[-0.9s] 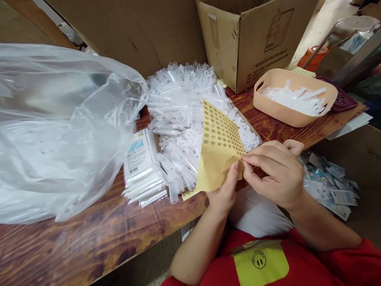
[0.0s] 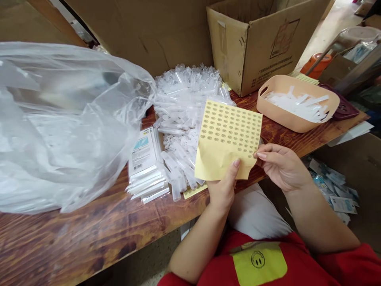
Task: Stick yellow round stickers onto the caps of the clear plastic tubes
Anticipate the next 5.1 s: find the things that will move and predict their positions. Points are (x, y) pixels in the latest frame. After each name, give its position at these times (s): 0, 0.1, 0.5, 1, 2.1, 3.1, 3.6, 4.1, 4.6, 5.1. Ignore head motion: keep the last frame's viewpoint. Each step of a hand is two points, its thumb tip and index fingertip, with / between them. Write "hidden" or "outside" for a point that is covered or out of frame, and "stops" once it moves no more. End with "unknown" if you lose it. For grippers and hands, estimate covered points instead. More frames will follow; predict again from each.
yellow sticker sheet: (229, 141) (233, 131) (236, 142) (236, 142) (236, 142) (236, 142) (241, 145) (242, 148) (244, 145) (244, 144)
small bunch of clear plastic tubes: hidden (219, 175) (239, 191) (238, 191) (240, 188) (234, 179) (248, 178) (257, 178) (257, 176) (255, 175)
left hand: (238, 160)/(229, 150) (242, 162)/(237, 161) (253, 190)/(243, 185) (251, 197)/(240, 189) (250, 198)/(237, 185) (249, 178)/(250, 177) (244, 170)/(248, 167) (261, 170)/(263, 161) (253, 167)/(264, 157) (254, 165)/(262, 157)
right hand: (258, 152)/(259, 152) (261, 144)/(263, 143) (258, 140)/(259, 140) (249, 194)/(243, 196) (243, 197)/(242, 192) (248, 145)/(255, 131) (264, 152)/(265, 154) (264, 161)/(262, 163) (266, 162)/(262, 165) (263, 162)/(258, 164)

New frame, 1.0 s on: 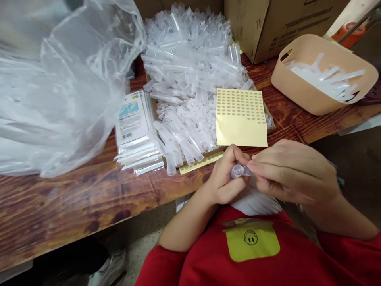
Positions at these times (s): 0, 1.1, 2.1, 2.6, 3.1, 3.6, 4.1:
yellow sticker sheet: (241, 118) (241, 118) (241, 118) (247, 122) (248, 125) (251, 121) (251, 121)
small bunch of clear plastic tubes: (240, 171) (241, 168) (236, 158) (251, 158) (263, 160) (263, 157) (261, 155)
left hand: (254, 179)/(242, 169) (252, 179)/(239, 165) (252, 159)/(253, 158) (248, 150)/(252, 147) (269, 150)/(273, 141) (258, 147)/(275, 137) (260, 144)/(272, 136)
right hand: (254, 175)/(247, 177) (245, 177)/(245, 172) (258, 120)/(269, 104) (278, 130)/(273, 135) (273, 141)/(269, 144) (275, 143)/(270, 145) (272, 142)/(266, 144)

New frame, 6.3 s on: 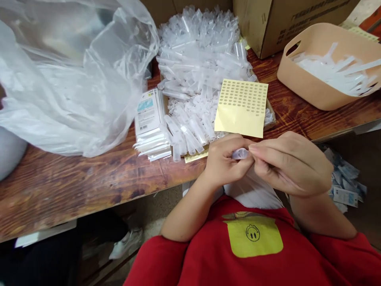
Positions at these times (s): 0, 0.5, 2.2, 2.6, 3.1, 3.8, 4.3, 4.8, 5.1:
yellow sticker sheet: (241, 107) (241, 107) (241, 107) (240, 110) (247, 117) (244, 131) (239, 132) stops
left hand: (259, 149)/(257, 157) (248, 155)/(251, 158) (243, 163)/(238, 154) (256, 129)/(249, 143) (271, 143)/(248, 156) (252, 150)/(253, 148) (255, 147)/(261, 143) (256, 147)/(261, 148) (253, 146)/(257, 148)
right hand: (252, 160)/(241, 158) (245, 166)/(232, 161) (205, 136)/(201, 123) (269, 133)/(270, 135) (268, 133)/(263, 137) (265, 143)/(262, 138) (262, 142)/(260, 147) (263, 146)/(259, 151) (262, 146)/(257, 150)

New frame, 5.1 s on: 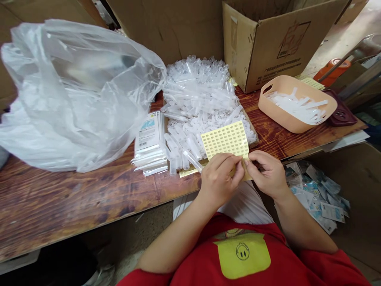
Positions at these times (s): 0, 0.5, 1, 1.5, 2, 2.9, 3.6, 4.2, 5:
yellow sticker sheet: (227, 148) (253, 139) (256, 139) (244, 140) stops
clear plastic tube: hidden hidden hidden hidden (214, 109) (192, 120) (193, 123) (192, 120) (189, 123)
small round sticker: (241, 159) (226, 151) (217, 143) (195, 121) (175, 111) (183, 114) (184, 118) hidden hidden
left hand: (240, 161)/(243, 163) (224, 153)/(227, 155) (216, 146)/(216, 148) (196, 123)/(195, 126) (175, 112)/(178, 115) (179, 122)/(186, 117) (179, 125)/(188, 121) (181, 118)/(186, 114) (185, 122)/(187, 126)
right hand: (246, 161)/(243, 164) (272, 143)/(271, 144) (266, 122)/(271, 116) (236, 130)/(226, 132) (209, 116)/(209, 110) (191, 125)/(194, 124) (196, 126)/(193, 125) (196, 124)/(191, 124) (194, 128)/(182, 127)

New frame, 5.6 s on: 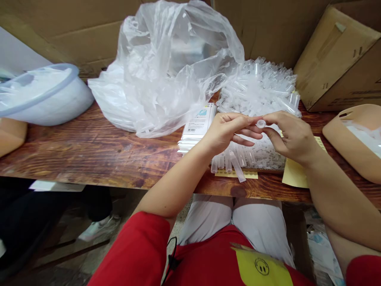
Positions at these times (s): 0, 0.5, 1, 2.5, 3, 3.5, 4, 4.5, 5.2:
yellow sticker sheet: (301, 165) (301, 165) (301, 165) (301, 165) (301, 165) (304, 164) (314, 170) (340, 169) (338, 169)
clear plastic tube: (261, 124) (249, 115) hidden hidden hidden hidden hidden hidden hidden
left hand: (259, 115)/(259, 122) (256, 122)/(249, 113) (219, 128)/(229, 124) unknown
right hand: (263, 128)/(255, 126) (259, 130)/(258, 123) (272, 124)/(271, 127) (295, 129)/(307, 134) (319, 111)/(322, 119) (323, 160)/(320, 151) (335, 175)/(330, 176) (355, 177)/(352, 178) (352, 177)/(352, 180)

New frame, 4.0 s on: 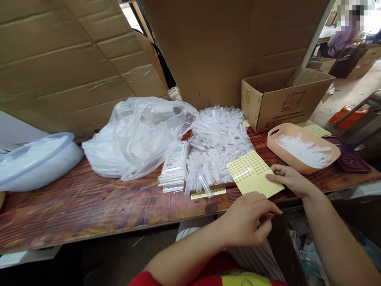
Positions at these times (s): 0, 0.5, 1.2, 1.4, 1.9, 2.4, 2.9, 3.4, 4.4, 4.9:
yellow sticker sheet: (255, 176) (268, 170) (268, 171) (268, 171) (269, 171) (269, 171) (270, 172) (270, 172) (268, 174) (277, 175)
left hand: (269, 220)/(280, 217) (270, 198)/(277, 198) (265, 197)/(270, 196) (264, 197)/(270, 196) (264, 197)/(270, 197) (264, 197)/(270, 197) (263, 197)/(269, 196) (262, 196)/(267, 195) (259, 191)/(264, 189) (263, 192)/(258, 185)
right hand: (265, 176)/(272, 177) (278, 174)/(284, 175) (279, 174)/(287, 177) (279, 175)/(287, 177) (281, 176)/(287, 177) (281, 176)/(287, 177) (282, 177)/(285, 175) (282, 178)/(285, 175) (282, 179)/(287, 176) (290, 179)/(297, 175)

